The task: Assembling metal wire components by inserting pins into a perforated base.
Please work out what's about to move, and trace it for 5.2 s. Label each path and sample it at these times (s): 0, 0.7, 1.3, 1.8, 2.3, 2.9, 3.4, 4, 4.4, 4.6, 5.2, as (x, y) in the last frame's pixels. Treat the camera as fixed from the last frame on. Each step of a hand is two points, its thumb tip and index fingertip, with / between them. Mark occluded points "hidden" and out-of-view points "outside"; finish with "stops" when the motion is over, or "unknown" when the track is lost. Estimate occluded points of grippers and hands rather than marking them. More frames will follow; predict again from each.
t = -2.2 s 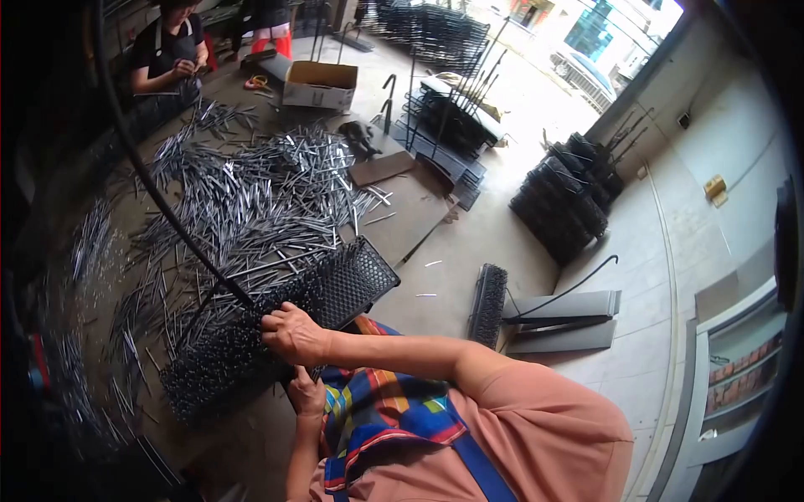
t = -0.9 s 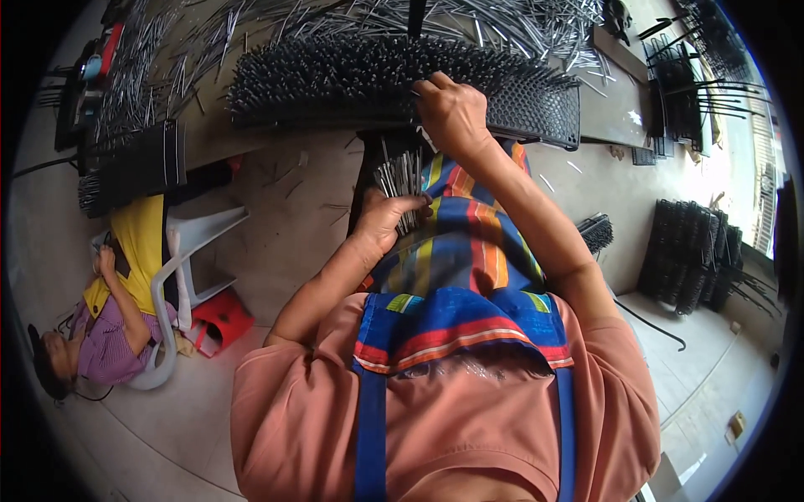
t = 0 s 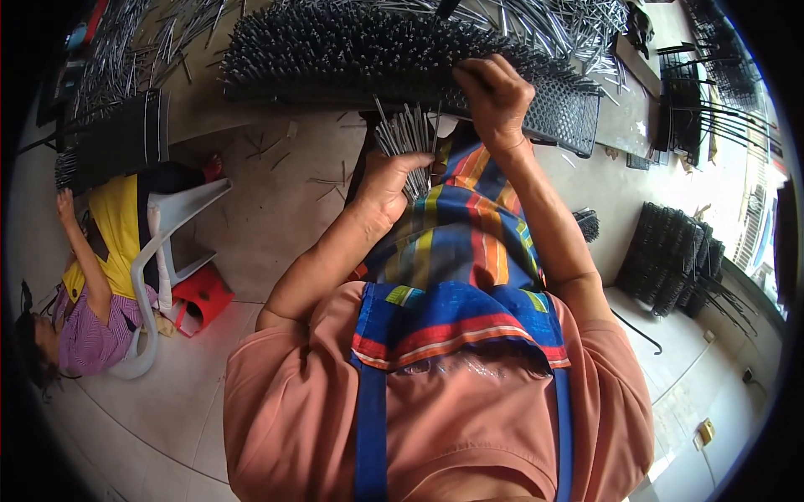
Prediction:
bundle of thin metal pins: (407, 142) (411, 143) (420, 139) (419, 169) (412, 152) (422, 146) (431, 140) (431, 138) (438, 147) (440, 149) (421, 165)
left hand: (431, 156)/(434, 147) (438, 165)/(437, 150) (439, 169)/(443, 155) (434, 195)/(436, 176) (438, 175)/(442, 170) (443, 171)/(444, 151) (456, 165)/(459, 137) (452, 156)/(452, 142) (461, 173)/(468, 155) (461, 174)/(466, 156) (441, 185)/(445, 174)
right hand: (462, 70)/(465, 65) (497, 82)/(503, 80) (491, 65)/(495, 60) (479, 79)/(486, 74) (496, 75)/(498, 69) (473, 79)/(475, 70) (460, 117)/(462, 123) (484, 84)/(485, 74) (471, 125)/(475, 125) (474, 125)/(478, 129) (523, 96)/(525, 91)

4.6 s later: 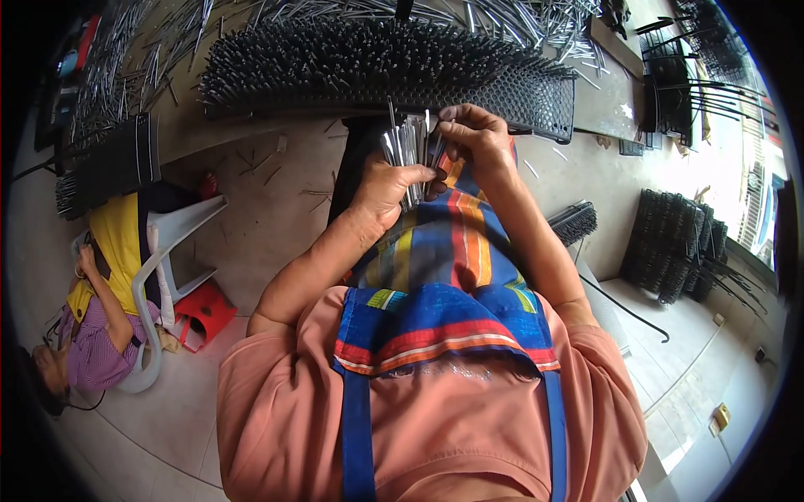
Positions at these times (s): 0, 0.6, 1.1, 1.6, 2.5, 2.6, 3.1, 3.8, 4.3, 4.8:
bundle of thin metal pins: (410, 148) (395, 166) (401, 146) (410, 142) (403, 160) (402, 160) (414, 150) (415, 156) (404, 148) (402, 152)
left hand: (432, 171)/(436, 153) (416, 184)/(420, 173) (427, 163)/(428, 155) (436, 160)/(438, 145) (427, 178)/(430, 178) (427, 176)/(430, 177) (442, 164)/(443, 152) (434, 173)/(439, 174) (428, 165)/(431, 159) (432, 167)/(433, 156)
right hand: (441, 121)/(445, 124) (485, 85)/(487, 81) (464, 87)/(466, 78) (443, 123)/(445, 123) (476, 83)/(479, 76) (475, 82)/(478, 75) (446, 136)/(450, 141) (490, 87)/(494, 82) (491, 90)/(496, 83) (437, 145)/(438, 144)

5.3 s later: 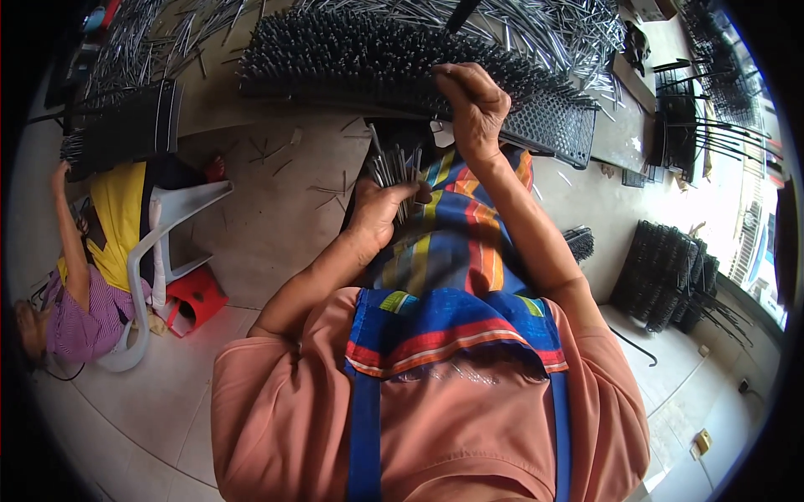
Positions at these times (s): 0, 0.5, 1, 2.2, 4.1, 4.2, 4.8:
bundle of thin metal pins: (394, 168) (392, 151) (393, 148) (402, 142) (416, 155) (418, 153) (414, 146)
left hand: (417, 184)/(419, 175) (418, 161)/(420, 156) (422, 163)/(426, 148) (426, 159)/(426, 145) (437, 173)/(440, 160) (436, 173)/(440, 161) (437, 165)/(439, 148)
right hand: (443, 82)/(441, 73) (433, 88)/(432, 78) (425, 138)/(429, 132) (441, 83)/(445, 75) (471, 95)/(472, 87) (465, 93)/(466, 85) (457, 103)/(463, 93)

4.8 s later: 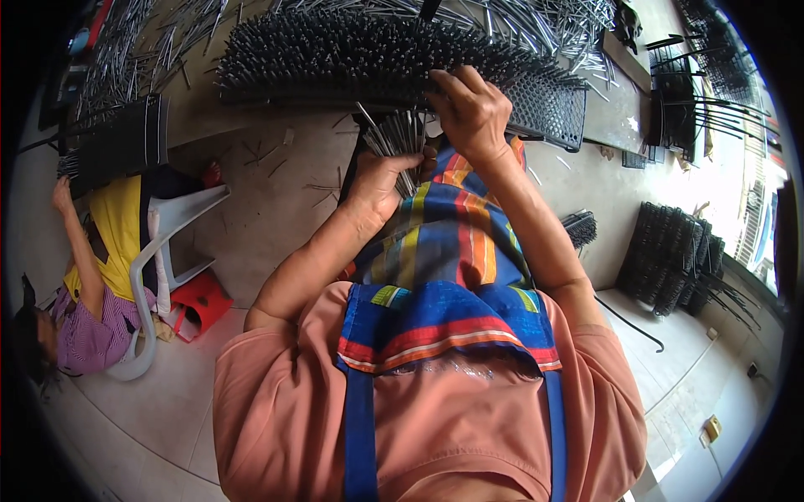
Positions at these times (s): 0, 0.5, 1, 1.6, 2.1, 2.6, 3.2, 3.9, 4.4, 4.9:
bundle of thin metal pins: (396, 139) (404, 150) (409, 158) (408, 146) (417, 152) (422, 151) (416, 145) (427, 166) (429, 146) (425, 154)
left hand: (421, 157)/(422, 139) (425, 167)/(429, 154) (432, 174)/(437, 161) (434, 160)/(439, 150) (437, 167)/(442, 158) (442, 169)/(447, 163) (442, 160)/(445, 148) (443, 182)/(450, 174) (449, 162)/(453, 156) (450, 167)/(455, 163)
right hand: (434, 92)/(440, 81) (479, 95)/(480, 92) (461, 94)/(462, 87) (450, 127)/(452, 127) (488, 88)/(492, 83) (481, 94)/(484, 87) (475, 95)/(478, 85) (503, 97)/(506, 92) (488, 97)/(491, 91) (500, 117)/(501, 118)

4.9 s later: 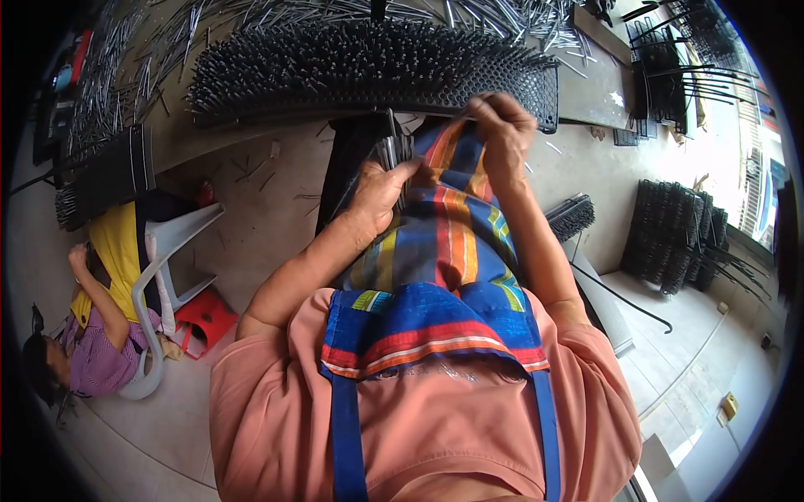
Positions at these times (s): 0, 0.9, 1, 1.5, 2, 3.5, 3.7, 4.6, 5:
bundle of thin metal pins: (393, 153) (408, 155) (407, 154) (409, 147) (371, 161) (339, 171) (347, 178) (333, 147) (338, 150)
left hand: (419, 163)/(425, 158) (425, 166)/(432, 165) (425, 163)/(433, 162) (426, 160)/(435, 158) (396, 170)/(399, 167) (356, 172)/(363, 162) (365, 185)/(368, 174) (352, 152)/(353, 142) (362, 149)/(363, 135)
right hand: (464, 106)/(465, 107) (474, 86)/(479, 82) (471, 85)/(476, 80) (469, 84)/(473, 79) (433, 91)/(433, 91) (362, 72)/(364, 71) (353, 73)/(355, 67) (333, 77)/(332, 70) (357, 118)/(361, 111)

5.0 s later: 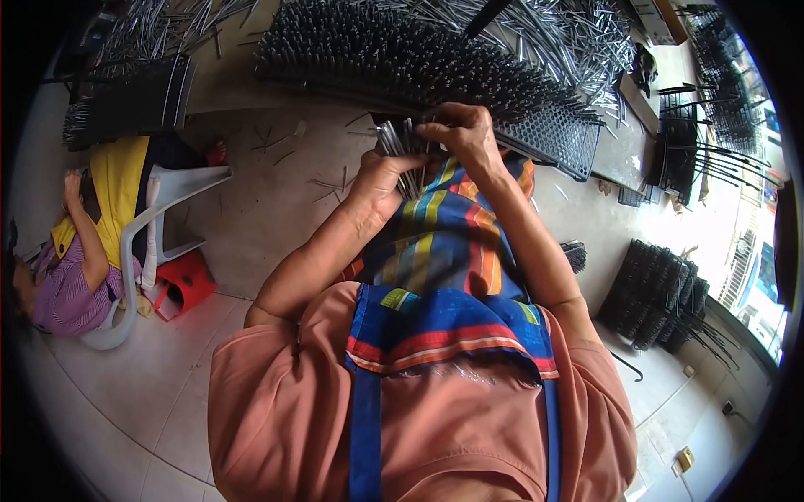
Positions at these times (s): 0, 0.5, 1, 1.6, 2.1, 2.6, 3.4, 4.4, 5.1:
bundle of thin metal pins: (401, 144) (404, 174) (410, 154) (414, 144) (413, 161) (425, 155) (432, 149) stops
left hand: (425, 151)/(428, 138) (421, 184)/(426, 174) (428, 164)/(431, 155) (433, 156)/(434, 142) (428, 170)/(432, 160) (438, 170)/(441, 155) (450, 158)/(451, 141) (451, 165)/(450, 156) (452, 163)/(455, 151)
right hand: (429, 120)/(432, 115) (465, 82)/(469, 77) (441, 121)/(444, 114) (448, 109)/(451, 102) (479, 86)/(483, 83) (461, 92)/(465, 86) (455, 128)/(456, 127) (490, 104)/(492, 96) (472, 102)/(479, 100)

